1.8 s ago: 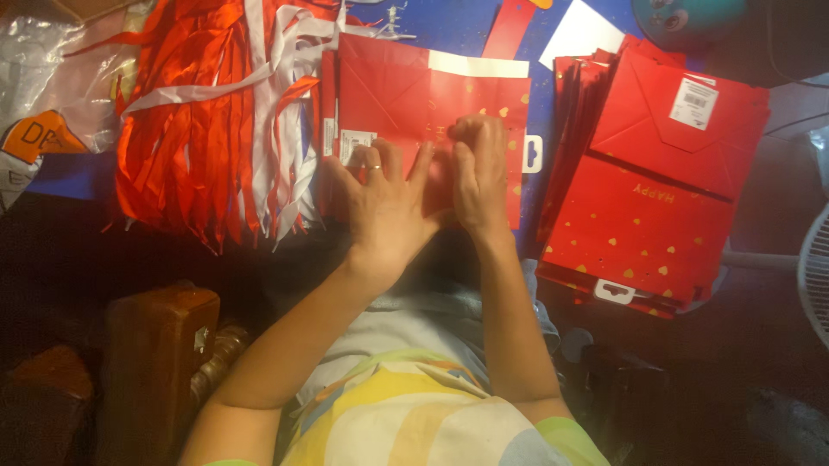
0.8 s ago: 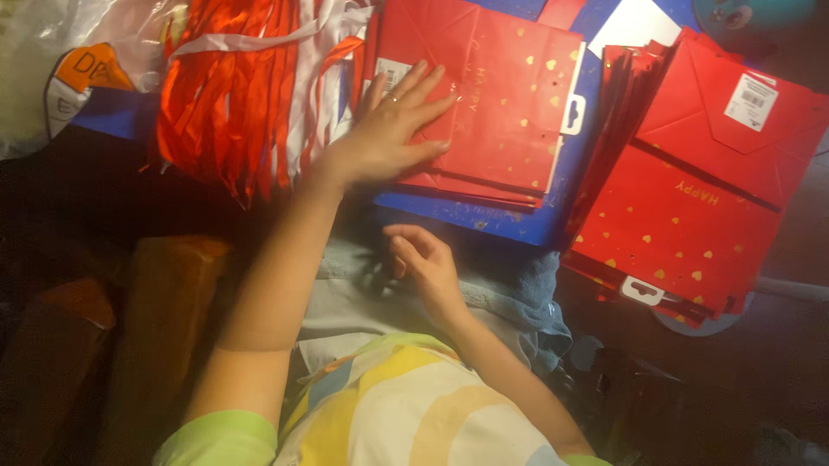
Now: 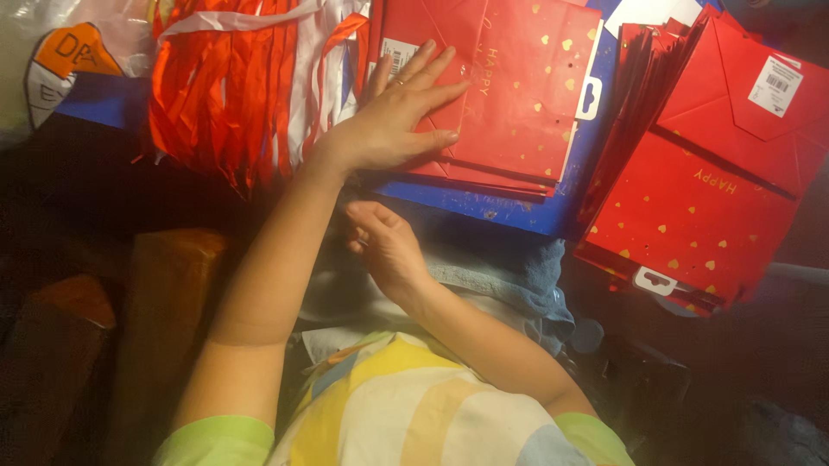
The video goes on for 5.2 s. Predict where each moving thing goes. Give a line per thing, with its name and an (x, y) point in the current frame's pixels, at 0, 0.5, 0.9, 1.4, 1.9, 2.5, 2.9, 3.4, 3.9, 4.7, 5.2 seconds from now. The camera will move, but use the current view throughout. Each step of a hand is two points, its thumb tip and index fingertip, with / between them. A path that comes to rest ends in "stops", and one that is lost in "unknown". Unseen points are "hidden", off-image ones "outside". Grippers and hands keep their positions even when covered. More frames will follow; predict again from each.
red gift bag with gold hearts: (723, 162) (723, 162) (711, 170) (752, 158) (489, 81) (478, 76) stops
left hand: (455, 143)/(463, 84) (528, 138)/(537, 98) (682, 115)/(760, 12) (682, 101)/(698, 61) (412, 129)/(370, 63) (463, 165)/(461, 120) (462, 173)/(462, 119) (460, 170)/(461, 115) (458, 165)/(461, 104) (460, 157)/(459, 100) (456, 138)/(479, 88)
right hand: (356, 210)/(354, 211) (567, 303)/(604, 272) (578, 286)/(619, 255) (594, 288)/(622, 260) (507, 253)/(535, 219) (507, 116)/(499, 91) (493, 114)/(484, 103) (492, 115)/(480, 106) (491, 110)/(485, 101) (489, 110)/(488, 98) (502, 116)/(503, 89)

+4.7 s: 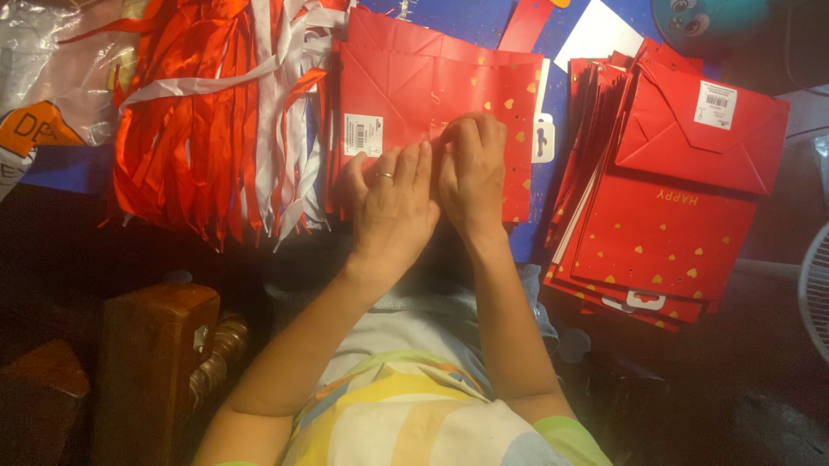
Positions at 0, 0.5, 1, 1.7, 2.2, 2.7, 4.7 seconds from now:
left hand: (428, 194)/(422, 141) (424, 175)/(440, 128) (444, 209)/(434, 144) (445, 197)/(427, 128) (445, 195)/(425, 126) (488, 196)/(490, 149) unknown
right hand: (453, 148)/(450, 137) (465, 152)/(463, 128) (467, 151)/(463, 130) (430, 255)/(433, 238) (420, 261)/(419, 247) (460, 292)/(457, 295) (537, 297)/(512, 278)

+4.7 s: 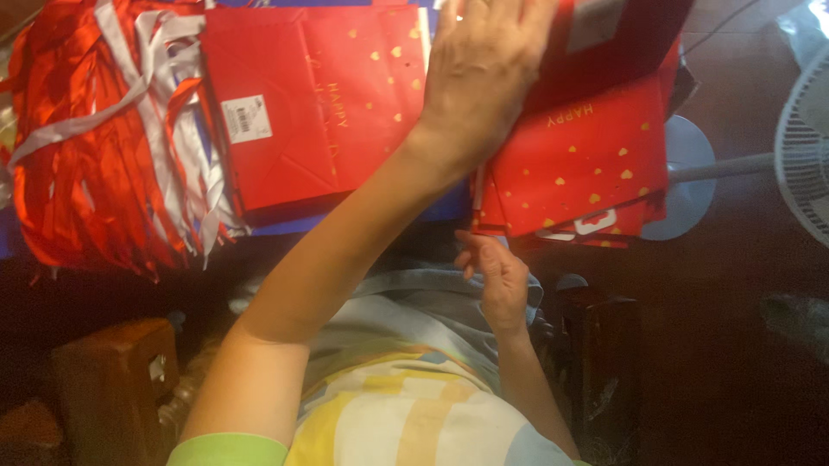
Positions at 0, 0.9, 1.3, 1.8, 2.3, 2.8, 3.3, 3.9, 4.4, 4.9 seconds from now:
red gift bag with gold hearts: hidden (359, 117) (338, 110) (330, 111) (334, 107) (334, 107) (334, 107) (334, 107) (338, 102) (343, 110)
right hand: (484, 249)/(461, 237) (440, 200)/(424, 207) (428, 176)/(410, 182) (410, 179)/(390, 202) (323, 269)/(316, 264) (283, 254)/(274, 249) (259, 244)/(267, 249) (258, 251)/(262, 256) (366, 167)/(359, 163) (357, 108)/(355, 119)

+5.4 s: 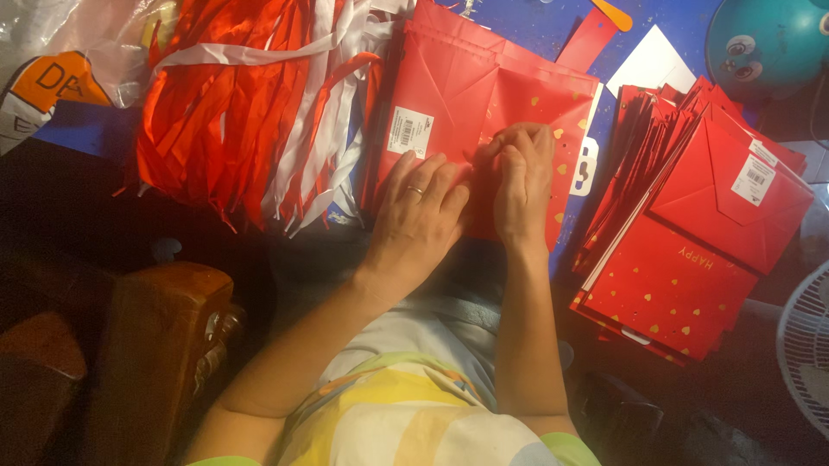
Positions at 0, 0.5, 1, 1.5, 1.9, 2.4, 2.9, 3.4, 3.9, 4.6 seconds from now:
bundle of red and white ribbons: (259, 104) (259, 104) (259, 104) (259, 104) (259, 104) (259, 104) (267, 79) (241, 56) (232, 89) (254, 68)
left hand: (459, 217)/(463, 186) (458, 219)/(464, 186) (458, 216)/(461, 191) (458, 216)/(462, 188) (461, 206)/(476, 159) (480, 207)/(492, 172) (298, 129)/(296, 46) (245, 95)/outside (315, 147)/(276, 81) (461, 189)/(455, 130)
right hand: (511, 149)/(492, 155) (510, 148)/(491, 156) (507, 148)/(492, 155) (510, 147)/(492, 153) (522, 148)/(507, 142) (540, 136)/(521, 124) (539, 132)/(518, 118) (383, 234)/(375, 233) (298, 213)/(279, 206) (468, 300)/(455, 280)

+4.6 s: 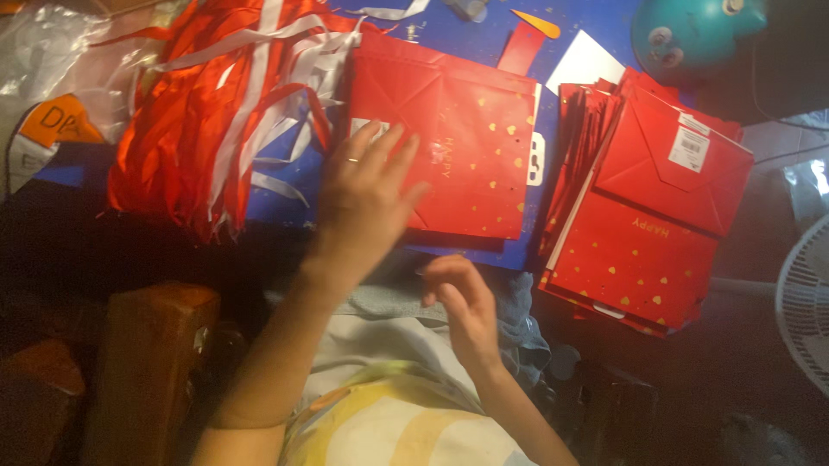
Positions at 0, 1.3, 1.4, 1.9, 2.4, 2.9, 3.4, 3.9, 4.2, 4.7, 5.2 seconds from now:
red gift bag with gold hearts: (661, 210) (661, 210) (661, 210) (661, 218) (663, 224) (636, 239) (425, 174) (435, 166) stops
left hand: (419, 185)/(405, 133) (546, 254)/(566, 201) (541, 255)/(566, 200) (552, 253)/(565, 206) (561, 239)/(558, 195) (515, 173)/(567, 184) (386, 149)/(346, 66) (412, 196)/(400, 135) (422, 220)/(421, 153) (421, 223)/(422, 152) (421, 217)/(410, 175)
right hand: (440, 290)/(429, 275) (532, 278)/(616, 255) (529, 279)/(612, 251) (595, 293)/(642, 269) (557, 286)/(633, 251) (670, 369)/(706, 343) (545, 275)/(560, 236) (458, 178)/(446, 172) (460, 176)/(444, 183) (452, 175)/(440, 188) (450, 174)/(440, 184)

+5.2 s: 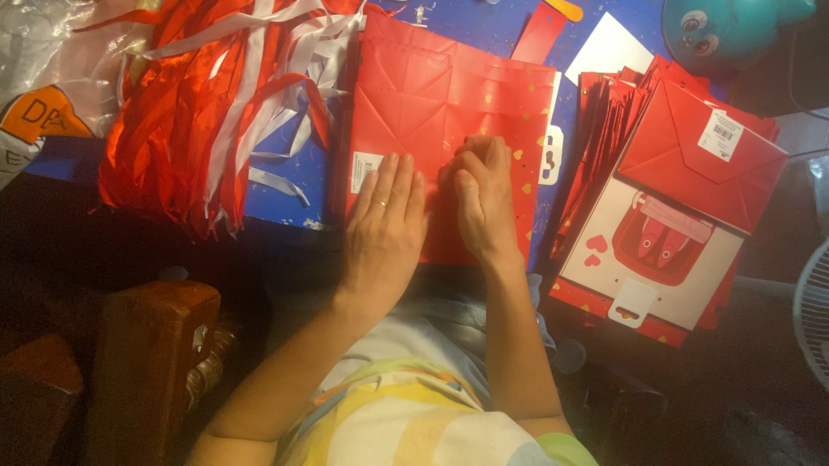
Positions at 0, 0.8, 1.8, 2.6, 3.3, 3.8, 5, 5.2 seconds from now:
red gift bag with gold hearts: (444, 166) (446, 165) (446, 162) (447, 162) (451, 157) (434, 144) stops
left hand: (427, 215)/(416, 171) (457, 249)/(431, 179) (443, 253)/(432, 171) (448, 258)/(432, 170) (419, 255)/(433, 199) (514, 283)/(556, 242) (586, 249)/(616, 234) (577, 254)/(608, 236)
right hand: (459, 171)/(448, 180) (458, 174)/(448, 176) (471, 173)/(462, 163) (473, 172)/(463, 165) (476, 193)/(459, 184) (539, 328)/(530, 316) (604, 312)/(611, 300) (657, 339)/(674, 330)

